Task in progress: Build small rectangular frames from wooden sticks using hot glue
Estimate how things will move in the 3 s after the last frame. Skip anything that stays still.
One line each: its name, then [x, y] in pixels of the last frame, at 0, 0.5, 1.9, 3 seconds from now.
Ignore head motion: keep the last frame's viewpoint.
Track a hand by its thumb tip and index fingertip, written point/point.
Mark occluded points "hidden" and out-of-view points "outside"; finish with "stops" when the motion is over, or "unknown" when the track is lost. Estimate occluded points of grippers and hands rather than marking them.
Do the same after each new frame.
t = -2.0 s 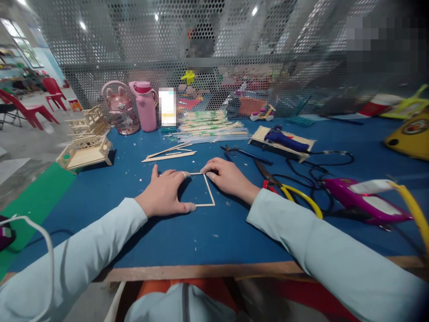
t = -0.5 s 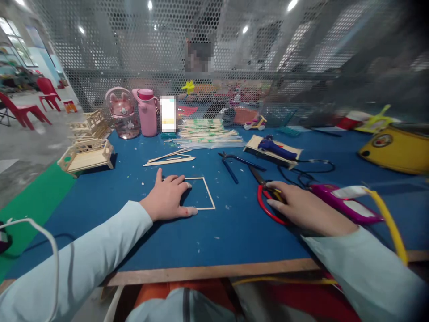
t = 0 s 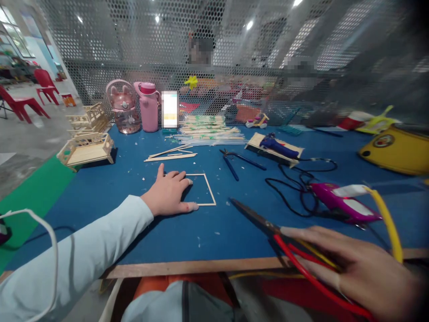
red and yellow handled scissors: [283, 236] [277, 239] hidden [276, 215]
right hand: [325, 254]/[306, 231] [316, 253]/[292, 238] unknown

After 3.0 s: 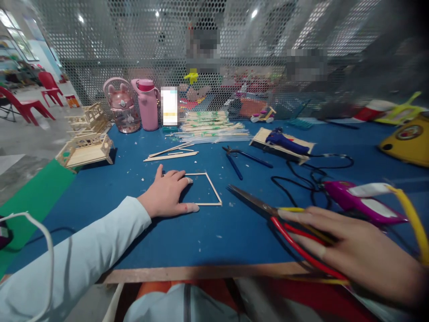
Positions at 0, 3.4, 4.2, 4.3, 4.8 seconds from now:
red and yellow handled scissors: [280, 216] [233, 207] [198, 195] [198, 195] [196, 191]
left hand: [229, 208]/[223, 183] [190, 177]/[195, 175] stops
right hand: [320, 229]/[302, 216] [264, 213]/[245, 197] [233, 197]/[223, 191] stops

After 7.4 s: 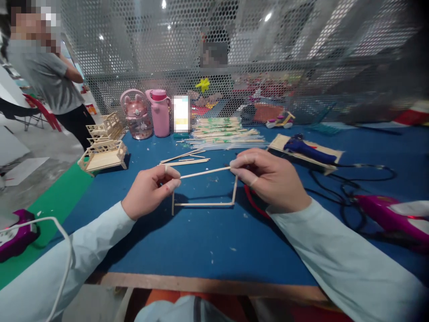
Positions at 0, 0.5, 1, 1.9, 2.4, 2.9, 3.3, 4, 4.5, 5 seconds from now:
left hand: [210, 182]/[209, 178] [204, 214]/[206, 208] [204, 212]/[207, 206] [204, 206]/[207, 203] [206, 206]/[208, 209] [208, 207]/[207, 210] [208, 207]/[206, 210] [212, 206]/[209, 199] [209, 187]/[206, 170] [206, 186]/[207, 176]
right hand: [263, 168]/[262, 170] [258, 184]/[256, 183] [255, 209]/[245, 180] [255, 209]/[246, 192] [254, 207]/[249, 194] [254, 210]/[257, 211] [251, 207]/[256, 211] [252, 207]/[255, 209] [252, 206]/[256, 210] [254, 209]/[250, 202]

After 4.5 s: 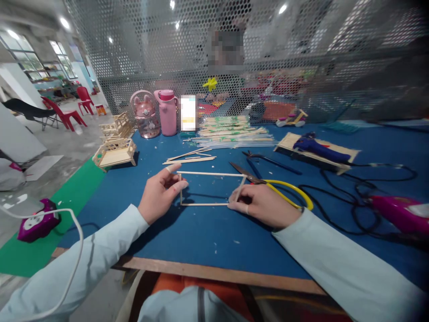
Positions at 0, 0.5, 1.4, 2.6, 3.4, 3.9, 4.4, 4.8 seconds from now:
left hand: [215, 183]/[213, 167] [213, 182]/[214, 173] [212, 185]/[212, 175] [213, 187]/[216, 178] [214, 188]/[216, 178] [214, 188]/[216, 179] [211, 192]/[206, 166] [210, 207]/[214, 187]
right hand: [257, 203]/[261, 207] [259, 206]/[256, 199] [272, 177]/[263, 178] [263, 200]/[265, 206] [264, 197]/[260, 202] [264, 198]/[261, 199] [262, 197]/[264, 203] [262, 197]/[264, 202]

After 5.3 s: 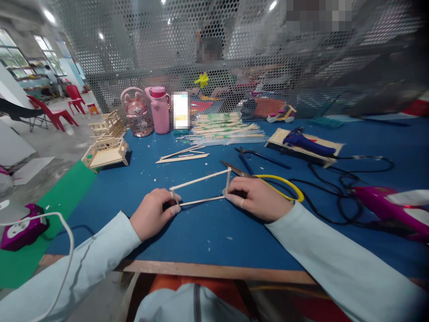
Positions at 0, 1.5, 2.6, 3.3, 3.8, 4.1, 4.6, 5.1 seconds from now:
left hand: [208, 207]/[211, 205] [207, 208]/[206, 212] [209, 202]/[207, 205] [208, 203]/[208, 203] [211, 200]/[213, 190] [213, 193]/[213, 181] [209, 173]/[206, 162] [210, 177]/[210, 168]

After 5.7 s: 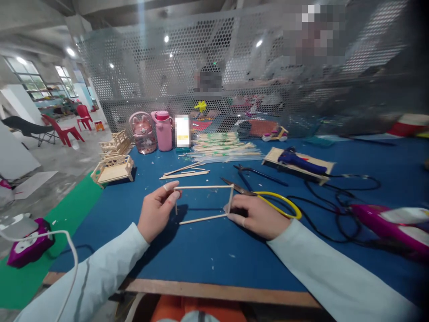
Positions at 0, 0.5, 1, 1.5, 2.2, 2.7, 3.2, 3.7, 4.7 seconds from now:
rectangular wooden stick frame: [204, 203] [204, 206] [207, 211] [211, 209] [196, 205] [199, 203] [202, 204] [205, 199] [207, 204]
left hand: [210, 193]/[210, 184] [210, 193]/[211, 188] [212, 230]/[206, 189] [212, 220]/[215, 198] [214, 220]/[211, 203] [215, 220]/[216, 206] [214, 216]/[220, 208] [212, 213]/[213, 209] [212, 196]/[212, 190]
right hand: [259, 214]/[256, 215] [274, 191]/[261, 182] [251, 194]/[242, 194] [254, 192]/[243, 185] [267, 183]/[263, 176] [243, 186]/[234, 181] [230, 193]/[224, 194] [252, 189]/[244, 185] [257, 192]/[247, 191]

